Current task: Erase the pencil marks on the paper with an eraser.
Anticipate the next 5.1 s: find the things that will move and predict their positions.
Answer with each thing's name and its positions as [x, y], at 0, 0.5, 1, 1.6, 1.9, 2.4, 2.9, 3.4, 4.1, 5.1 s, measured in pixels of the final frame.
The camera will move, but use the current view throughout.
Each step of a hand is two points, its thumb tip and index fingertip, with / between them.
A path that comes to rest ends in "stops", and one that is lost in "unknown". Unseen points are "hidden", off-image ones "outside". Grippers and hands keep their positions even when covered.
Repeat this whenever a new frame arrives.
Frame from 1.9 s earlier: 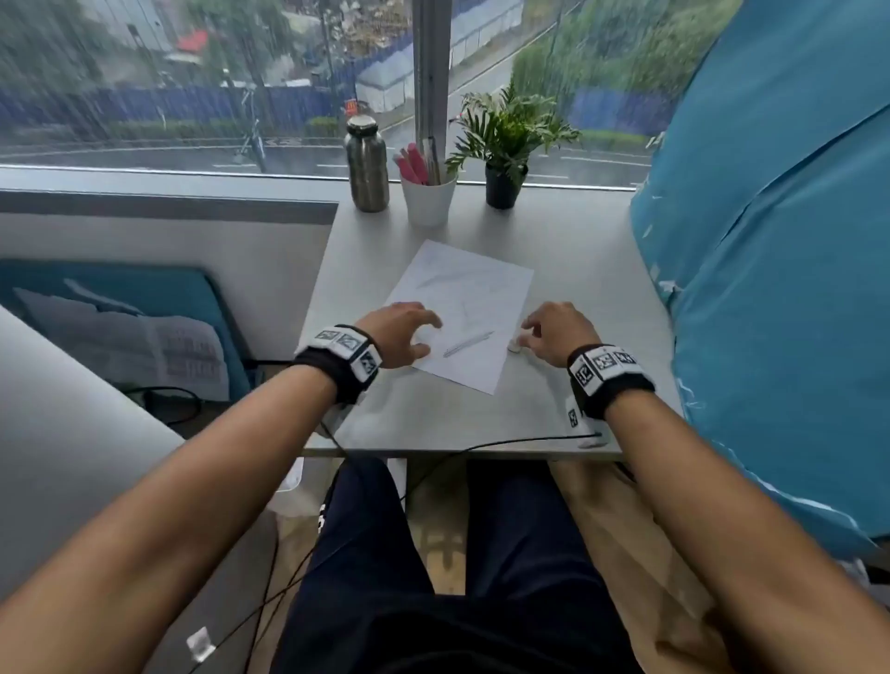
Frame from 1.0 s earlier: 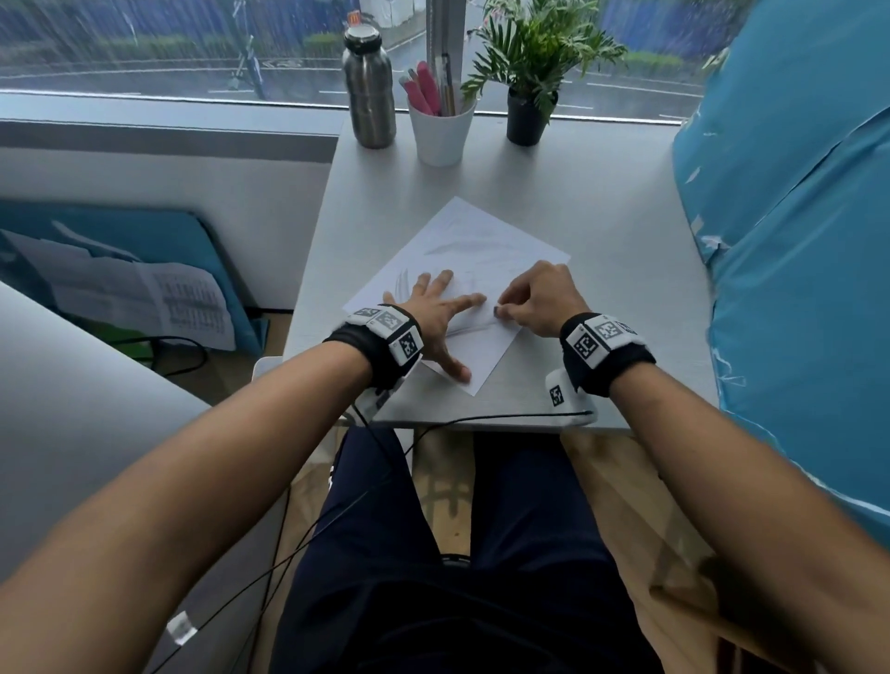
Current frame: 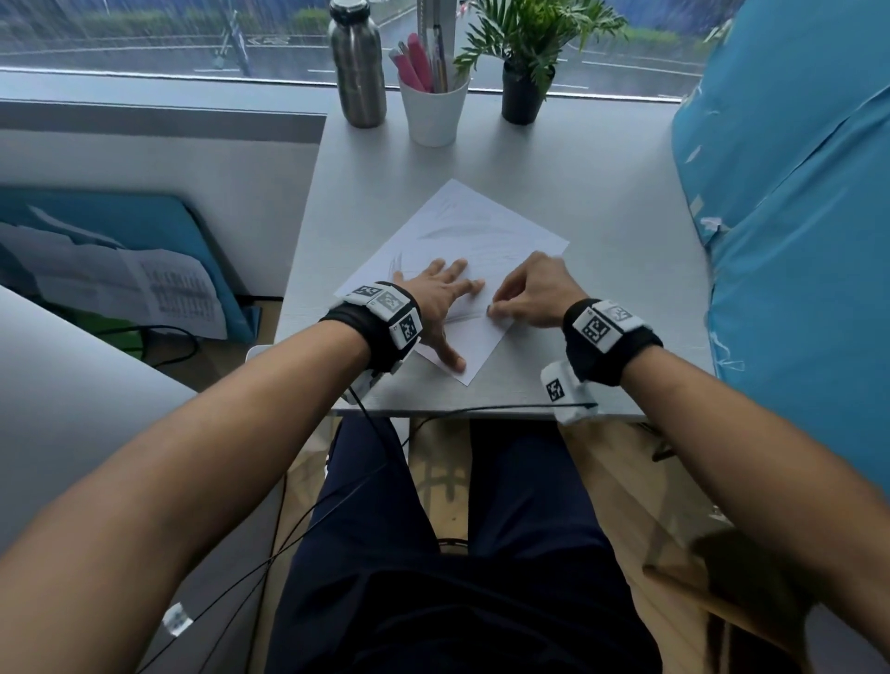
small white eraser: [491, 313] [477, 318] [477, 317] hidden hidden hidden hidden hidden [498, 296] [506, 290]
left hand: [460, 372]/[479, 281] [460, 374]/[481, 281] [462, 377]/[486, 285] [466, 377]/[484, 285] [466, 377]/[483, 286] [468, 375]/[483, 285] [471, 372]/[471, 268] [472, 371]/[471, 266] [475, 372]/[488, 279] [485, 370]/[490, 275]
right hand: [495, 305]/[497, 302] [486, 312]/[488, 308] [483, 311]/[485, 308] [482, 309]/[484, 307] [476, 315]/[477, 312] [474, 311]/[474, 309] [472, 306]/[476, 303] [466, 306]/[468, 304] [500, 294]/[499, 295] [502, 295]/[502, 294]

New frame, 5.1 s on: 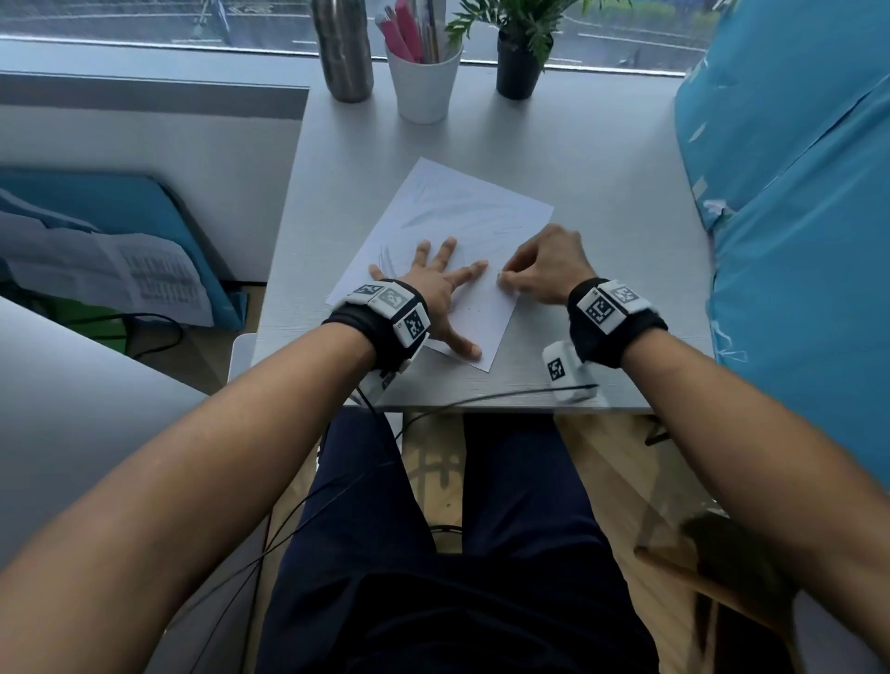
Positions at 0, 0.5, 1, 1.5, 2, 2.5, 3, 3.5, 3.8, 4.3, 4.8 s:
small white eraser: [501, 278] [497, 265] [480, 268] hidden hidden hidden hidden hidden hidden hidden hidden
left hand: [479, 363]/[485, 262] [449, 351]/[472, 264] [447, 353]/[473, 257] [452, 352]/[473, 255] stops
right hand: [497, 284]/[497, 282] [498, 260]/[497, 263] [480, 271]/[481, 271] [468, 293]/[469, 294] [458, 316]/[458, 314] [486, 269]/[488, 265] [481, 289]/[481, 287] [462, 319]/[463, 319] [461, 322]/[464, 324] [480, 291]/[481, 290] [490, 273]/[492, 271]

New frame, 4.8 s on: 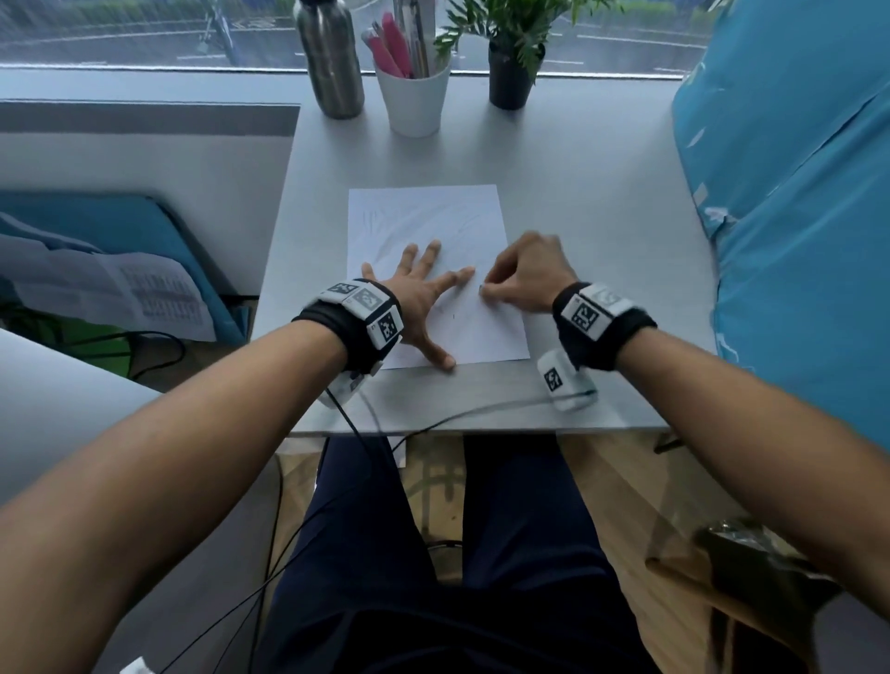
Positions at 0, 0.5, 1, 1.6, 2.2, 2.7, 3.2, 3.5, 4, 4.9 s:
small white eraser: hidden hidden hidden hidden hidden [491, 273] [493, 270] [490, 283] [490, 253] hidden
left hand: [450, 375]/[469, 268] [451, 377]/[470, 270] [451, 376]/[470, 268] [450, 378]/[470, 271] [448, 380]/[470, 272] [446, 378]/[470, 271] [469, 340]/[474, 263] [467, 345]/[483, 252] [460, 352]/[477, 243] [459, 355]/[474, 242]
right hand: [483, 291]/[485, 288] [470, 316]/[473, 315] [460, 328]/[461, 325] [461, 319]/[466, 319] [469, 310]/[475, 310] [489, 271]/[494, 270] [495, 268]/[496, 266] [493, 282]/[494, 278] [491, 256]/[494, 248] [472, 270]/[475, 277]

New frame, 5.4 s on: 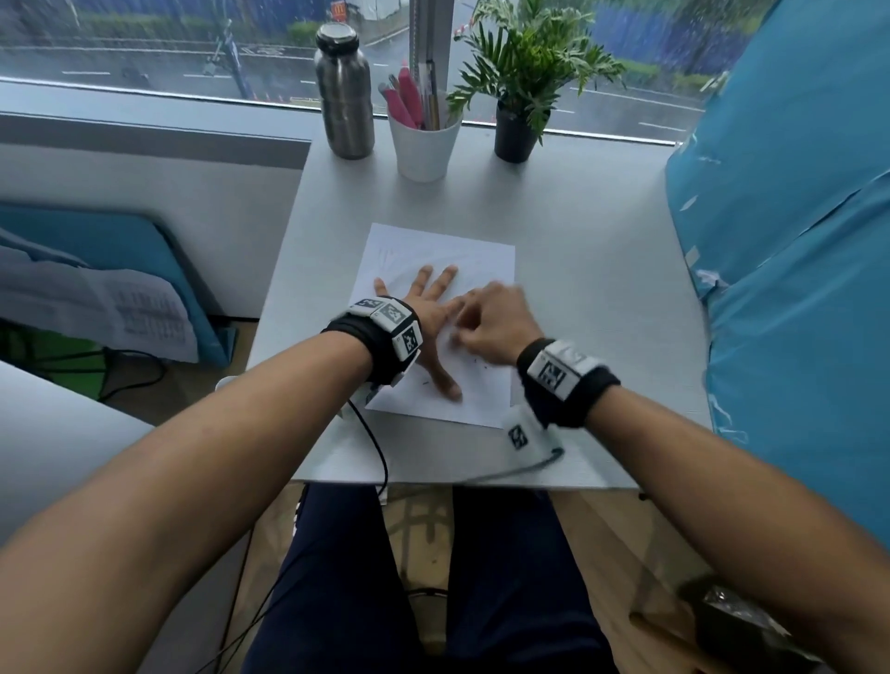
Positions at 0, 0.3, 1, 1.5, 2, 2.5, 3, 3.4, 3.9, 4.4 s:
left hand: [459, 402]/[477, 288] [438, 398]/[460, 297] [442, 398]/[459, 297] [443, 399]/[458, 295] [443, 398]/[458, 295] [445, 398]/[447, 286] [444, 397]/[449, 286] [445, 397]/[445, 284] stops
right hand: [462, 336]/[460, 339] [480, 306]/[483, 305] [455, 338]/[458, 337] [445, 345]/[446, 348] [451, 328]/[455, 331] [464, 305]/[468, 310] [433, 355]/[435, 360] [438, 338]/[443, 343] [456, 298]/[458, 302] [432, 343]/[436, 346]

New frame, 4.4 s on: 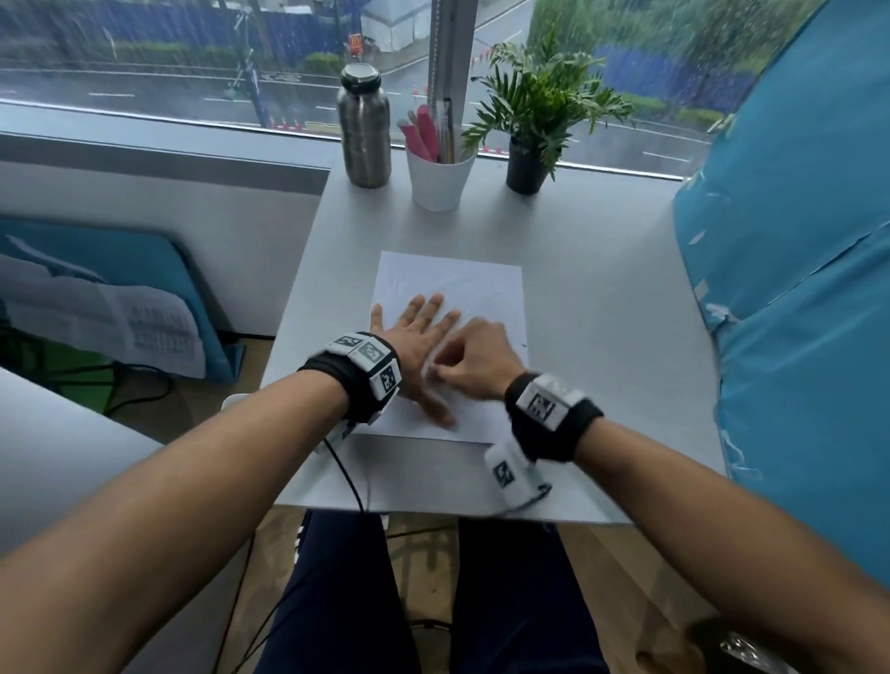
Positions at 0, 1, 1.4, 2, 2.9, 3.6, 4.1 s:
left hand: [453, 425]/[455, 308] [432, 419]/[444, 318] [433, 420]/[442, 318] [428, 433]/[443, 318] [428, 437]/[455, 321] [440, 413]/[456, 314] [433, 415]/[469, 330]
right hand: [443, 370]/[447, 373] [463, 330]/[462, 332] [438, 367]/[441, 368] [451, 337]/[454, 338] [453, 358]/[454, 353] [450, 382]/[450, 380] [461, 353]/[462, 350]

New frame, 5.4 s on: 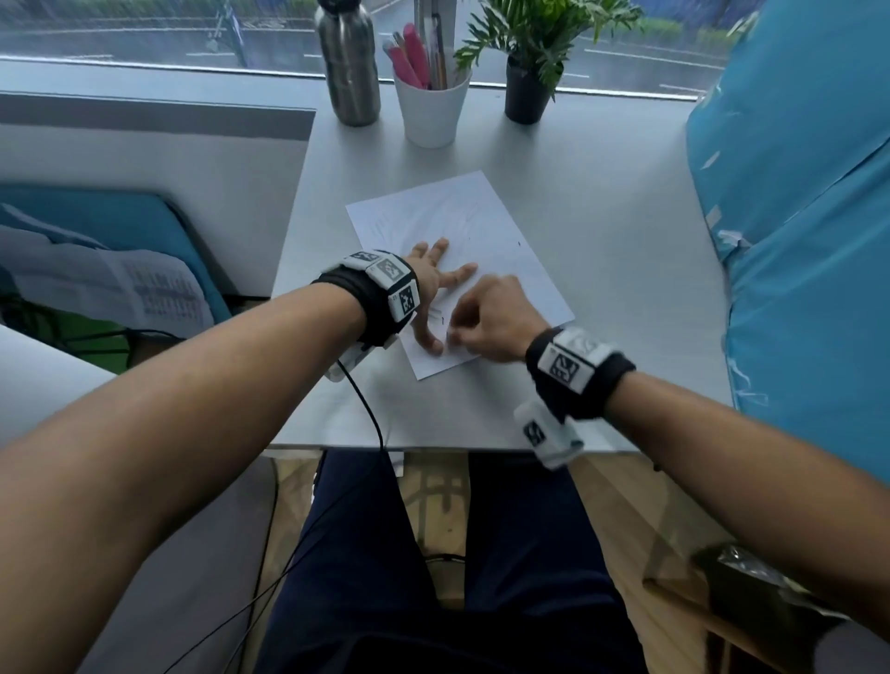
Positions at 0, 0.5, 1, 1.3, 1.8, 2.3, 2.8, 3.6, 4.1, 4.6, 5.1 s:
small white eraser: hidden hidden [508, 295] [508, 294] [488, 295] hidden hidden hidden hidden hidden hidden
left hand: [436, 355]/[472, 261] [437, 353]/[473, 259] [442, 300]/[464, 257] [468, 388]/[498, 340] [446, 352]/[451, 267] [450, 364]/[451, 265] [451, 364]/[451, 265] [451, 366]/[450, 267] [453, 364]/[448, 265] stops
right hand: [457, 331]/[459, 330] [494, 277]/[498, 277] [509, 297]/[510, 293] [508, 297]/[509, 292] [495, 295]/[490, 293] [460, 301]/[458, 298] [463, 298]/[462, 293] [450, 321]/[449, 315] [448, 305]/[449, 302] [448, 288]/[452, 286] [441, 324]/[444, 320]

